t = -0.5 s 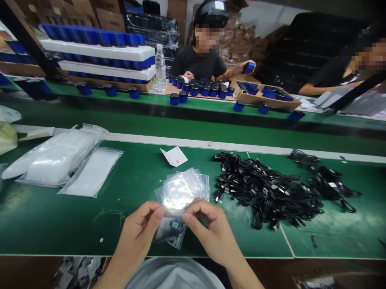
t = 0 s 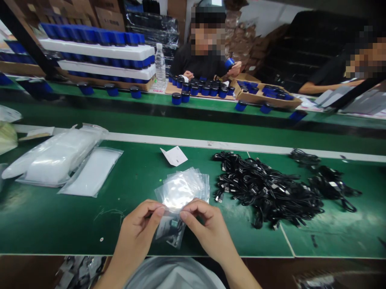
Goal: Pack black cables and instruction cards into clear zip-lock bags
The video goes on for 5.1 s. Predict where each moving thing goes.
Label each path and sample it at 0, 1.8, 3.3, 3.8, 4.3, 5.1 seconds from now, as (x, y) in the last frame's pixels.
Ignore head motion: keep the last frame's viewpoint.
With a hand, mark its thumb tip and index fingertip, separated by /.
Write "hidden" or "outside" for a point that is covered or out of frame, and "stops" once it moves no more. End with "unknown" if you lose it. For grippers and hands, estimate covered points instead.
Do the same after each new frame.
clear zip-lock bag: hidden hidden (184, 190) (180, 200) (180, 198) (141, 200)
left hand: (163, 207)/(164, 213) (170, 215)/(171, 224) (154, 252)/(160, 251) (180, 219)/(185, 214) (174, 214)/(174, 225) (149, 204)/(147, 214)
right hand: (182, 214)/(181, 219) (180, 217)/(178, 226) (195, 182)/(192, 187) (177, 218)/(178, 224) (182, 219)/(177, 222) (170, 172)/(174, 156)

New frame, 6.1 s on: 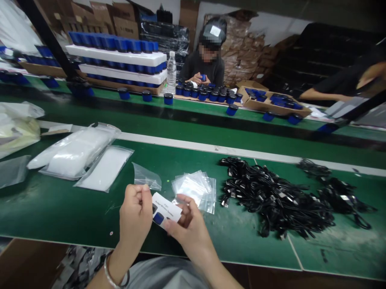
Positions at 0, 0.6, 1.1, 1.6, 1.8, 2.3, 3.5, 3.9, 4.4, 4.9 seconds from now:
clear zip-lock bag: (147, 178) (162, 184) (163, 198) (169, 196) (173, 195) (172, 194) (177, 205) (183, 230) (182, 226) (182, 227)
folded white instruction card: (165, 212) (180, 213) (183, 208) (169, 195) (173, 194) (173, 194) (175, 203) (183, 232) stops
coiled black cable: hidden hidden hidden hidden (230, 200) (230, 209) (184, 210) (178, 227) stops
left hand: (148, 187)/(147, 193) (166, 200)/(165, 208) (178, 219)/(180, 220) (183, 213)/(181, 221) (185, 210)/(183, 220) (184, 210)/(183, 219) (184, 225)/(190, 230) (191, 236)/(184, 211) (181, 211)/(180, 212) (170, 208)/(171, 217)
right hand: (163, 223)/(171, 204) (183, 215)/(176, 219) (185, 210)/(186, 205) (217, 203)/(207, 199) (226, 194)/(234, 201) (236, 220)/(231, 222) (191, 214)/(187, 216) (186, 223)/(189, 224) (195, 213)/(195, 219) (194, 213)/(195, 219)

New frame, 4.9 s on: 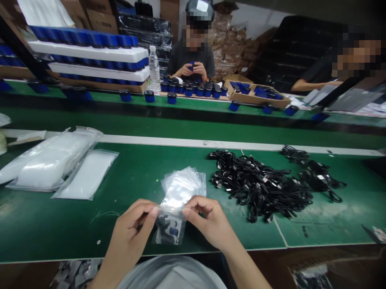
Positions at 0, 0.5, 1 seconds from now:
left hand: (157, 209)/(160, 217) (161, 212)/(163, 218) (163, 211)/(168, 218)
right hand: (182, 210)/(184, 216) (179, 211)/(178, 220) (172, 211)/(174, 214)

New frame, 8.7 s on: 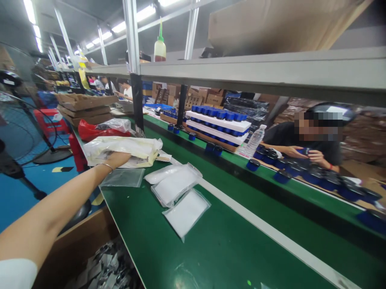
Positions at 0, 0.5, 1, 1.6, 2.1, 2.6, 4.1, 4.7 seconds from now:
thick stack of instruction cards: hidden (123, 163) (199, 216) (217, 287) (224, 251) (230, 222) (229, 226) (238, 228)
left hand: (137, 153)/(137, 148) (121, 164)/(123, 157) (186, 214)/(190, 210) (202, 281)/(206, 252) (209, 239)/(210, 217) (219, 216)/(220, 202) (210, 200)/(214, 217) (225, 261)/(215, 249)

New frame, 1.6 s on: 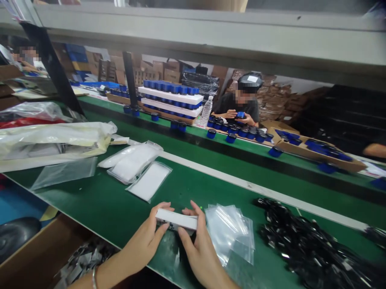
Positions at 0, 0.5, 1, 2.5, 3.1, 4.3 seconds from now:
thick stack of instruction cards: (176, 220) (182, 197) (186, 177) (184, 180) (187, 178) (187, 178)
thin bunch of instruction cards: hidden hidden hidden hidden (190, 207) (195, 249)
left hand: (165, 222)/(167, 203) (169, 194)/(170, 179) (177, 176)/(177, 165) (166, 165)/(173, 177) (179, 201)/(174, 198) (176, 230)/(175, 213)
right hand: (184, 227)/(191, 203) (190, 200)/(191, 191) (191, 180)/(194, 166) (192, 179)/(188, 175) (205, 207)/(200, 207) (209, 257)/(200, 256)

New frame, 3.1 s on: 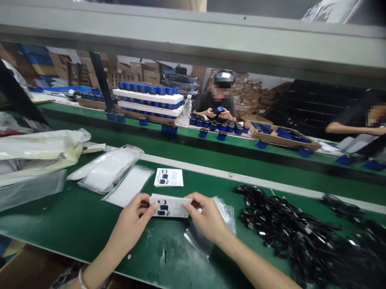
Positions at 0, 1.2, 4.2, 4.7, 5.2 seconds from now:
thin bunch of instruction cards: (170, 206) (177, 247) hidden hidden (207, 258)
left hand: (158, 203)/(154, 200) (154, 233)/(156, 216) unknown
right hand: (184, 203)/(180, 205) (189, 253)/(180, 254) unknown

